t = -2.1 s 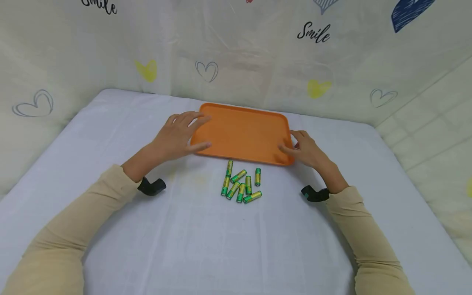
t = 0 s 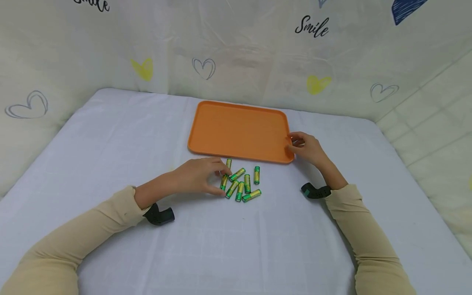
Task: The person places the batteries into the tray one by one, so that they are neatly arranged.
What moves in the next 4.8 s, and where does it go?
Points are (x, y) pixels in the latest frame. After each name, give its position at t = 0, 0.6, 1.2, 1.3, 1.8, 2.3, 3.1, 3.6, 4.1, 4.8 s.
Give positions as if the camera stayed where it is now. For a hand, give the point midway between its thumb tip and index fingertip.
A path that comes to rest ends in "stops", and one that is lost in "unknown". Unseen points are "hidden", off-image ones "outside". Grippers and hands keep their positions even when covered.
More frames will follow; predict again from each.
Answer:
green and yellow battery: (224, 182) (223, 184) (227, 179) (229, 176) (235, 160) (246, 143) (259, 130) (270, 125) (275, 120) (284, 117)
left hand: (234, 188) (232, 190) (235, 183) (236, 179) (242, 163) (253, 146) (267, 134) (277, 128) (284, 123) (293, 121)

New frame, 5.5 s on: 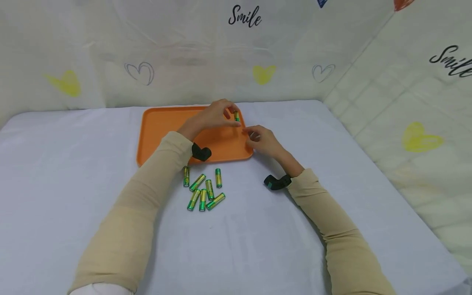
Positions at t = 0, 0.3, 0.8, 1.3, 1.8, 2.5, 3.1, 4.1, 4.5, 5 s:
left hand: (246, 119) (246, 121) (246, 122) (248, 124) (248, 123) (239, 116) (232, 112) (230, 117) (230, 124) (225, 134)

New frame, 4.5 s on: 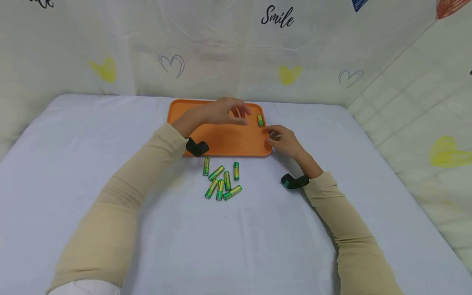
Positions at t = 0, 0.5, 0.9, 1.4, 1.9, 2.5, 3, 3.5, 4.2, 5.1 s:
green and yellow battery: (206, 166) (206, 166) (206, 166) (206, 166) (206, 166) (206, 166) (206, 166) (208, 166) (208, 167) (217, 158)
left hand: (255, 121) (249, 130) (241, 137) (234, 144) (225, 150) (216, 160) (213, 168) (214, 168) (214, 170) (223, 160)

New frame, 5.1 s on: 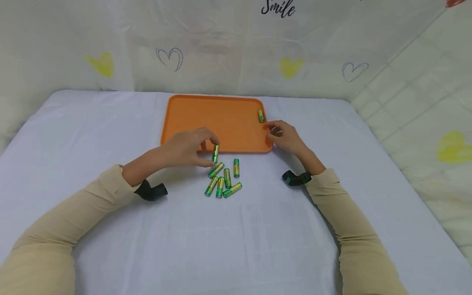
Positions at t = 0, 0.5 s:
green and yellow battery: (215, 153) (225, 142)
left hand: (222, 156) (231, 144)

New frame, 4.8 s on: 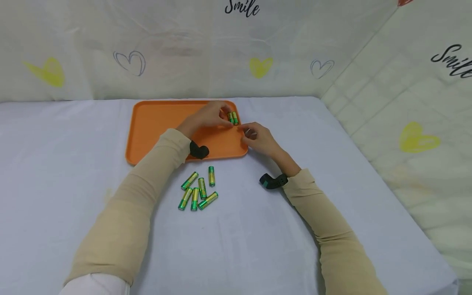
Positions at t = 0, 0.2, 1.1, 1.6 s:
left hand: (239, 120) (239, 120) (235, 116) (229, 115)

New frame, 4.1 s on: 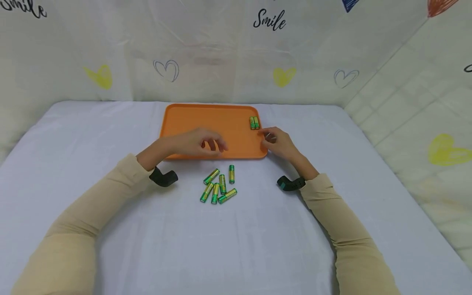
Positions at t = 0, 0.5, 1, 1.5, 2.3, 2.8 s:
green and yellow battery: (212, 176) (212, 176) (212, 176) (210, 175) (213, 167) (218, 155)
left hand: (229, 153) (220, 169) (218, 177) (217, 177) (219, 169) (223, 155)

